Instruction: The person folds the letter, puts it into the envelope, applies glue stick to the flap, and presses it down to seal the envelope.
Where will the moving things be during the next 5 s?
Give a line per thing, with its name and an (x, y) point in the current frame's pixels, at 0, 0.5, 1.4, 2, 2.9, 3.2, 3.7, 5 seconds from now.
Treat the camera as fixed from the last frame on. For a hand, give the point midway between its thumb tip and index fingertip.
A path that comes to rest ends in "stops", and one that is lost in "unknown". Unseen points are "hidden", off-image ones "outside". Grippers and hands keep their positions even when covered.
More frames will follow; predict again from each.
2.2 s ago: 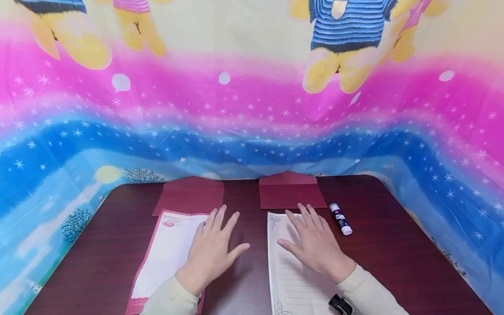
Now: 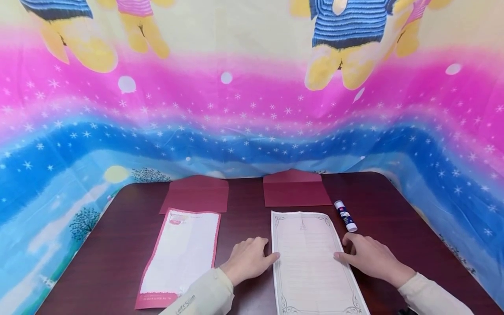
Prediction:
cream letter paper with ornate border: (310, 258) (308, 259) (302, 251) (298, 245) (305, 268) (304, 272) (303, 278) (290, 249)
left hand: (276, 251) (280, 251) (276, 247) (273, 243) (268, 248) (272, 254) (276, 261) (278, 247)
right hand: (342, 254) (339, 249) (337, 250) (332, 241) (331, 235) (326, 238) (319, 243) (318, 227)

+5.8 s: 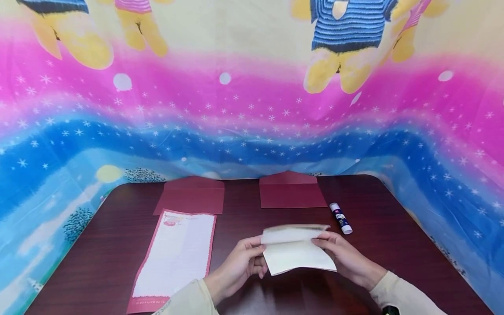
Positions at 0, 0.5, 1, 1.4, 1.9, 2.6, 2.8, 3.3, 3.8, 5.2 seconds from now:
cream letter paper with ornate border: (297, 250) (299, 262) (299, 274) (297, 281) (291, 267) (298, 250) (300, 246) (301, 244) (303, 241) (298, 238)
dark red envelope: (291, 192) (291, 192) (291, 192) (291, 192) (291, 192) (291, 192) (291, 192) (291, 192) (291, 191) (284, 198)
left hand: (276, 247) (276, 256) (279, 266) (285, 275) (284, 268) (280, 244) (272, 227) (259, 209) (261, 206) (253, 204)

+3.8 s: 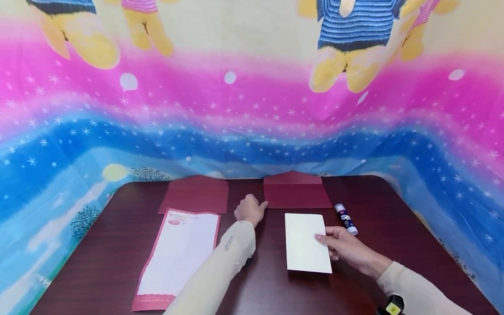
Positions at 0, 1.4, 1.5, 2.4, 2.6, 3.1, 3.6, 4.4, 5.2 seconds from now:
cream letter paper with ornate border: (307, 242) (302, 239) (302, 240) (306, 237) (307, 238) (305, 236) (314, 231) (319, 230) (310, 230)
dark red envelope: (295, 192) (288, 198) (288, 199) (279, 203) (280, 205) (279, 218) (288, 237) stops
left hand: (266, 206) (257, 204) (258, 204) (261, 198) (265, 201) (263, 204) (276, 219) (273, 220) (272, 216)
right hand: (315, 240) (312, 237) (311, 237) (315, 234) (315, 235) (315, 231) (324, 223) (327, 224) (316, 224)

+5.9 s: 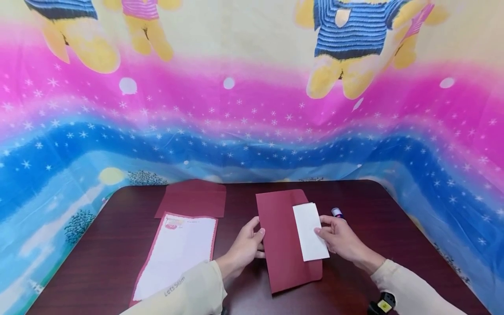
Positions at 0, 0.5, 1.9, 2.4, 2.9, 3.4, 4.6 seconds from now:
cream letter paper with ornate border: (309, 232) (307, 235) (301, 232) (299, 233) (302, 231) (299, 232) (279, 216)
dark red envelope: (287, 240) (288, 242) (288, 241) (288, 241) (290, 239) (288, 237) (273, 227)
left hand: (268, 223) (267, 225) (269, 226) (267, 226) (270, 226) (260, 226) (264, 236)
right hand: (314, 228) (311, 230) (302, 231) (298, 233) (304, 231) (299, 227) (290, 235)

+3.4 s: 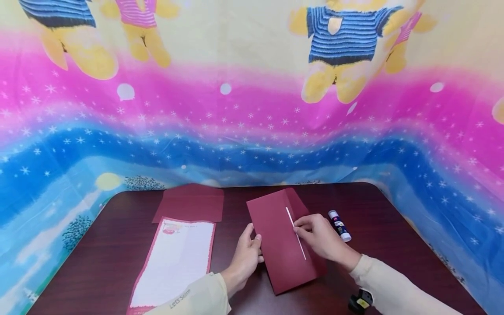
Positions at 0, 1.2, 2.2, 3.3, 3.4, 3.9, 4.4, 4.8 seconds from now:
cream letter paper with ornate border: (296, 234) (276, 218) (274, 208) (274, 229) stops
dark red envelope: (285, 240) (271, 230) (274, 218) (276, 240) stops
left hand: (258, 229) (261, 239) (247, 224) (241, 257) (241, 258) (243, 257) (250, 246) (265, 247)
right hand: (297, 229) (288, 237) (311, 227) (311, 241) (311, 242) (310, 243) (316, 234) (332, 226)

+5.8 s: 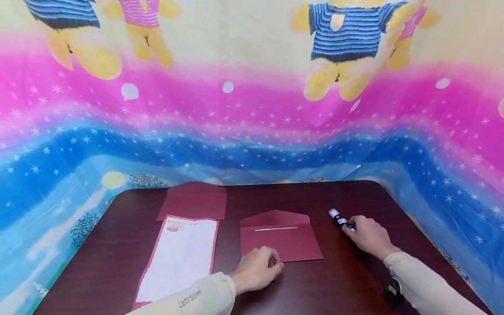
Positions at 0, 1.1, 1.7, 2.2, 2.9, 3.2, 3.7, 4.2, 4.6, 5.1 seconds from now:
blue and white glue stick: (343, 222) (298, 234) (283, 251) (285, 256) (283, 253) (283, 256) (283, 248) (290, 238) stops
translucent glue stick cap: (334, 213) (283, 230) hidden hidden hidden hidden hidden hidden (229, 232) (227, 235)
left hand: (284, 270) (277, 234) (283, 252) (280, 258) (279, 256) (277, 259) (276, 244) (242, 228) (233, 235) (233, 237)
right hand: (350, 229) (304, 238) (285, 256) (284, 262) (282, 260) (280, 260) (284, 253) (294, 242) stops

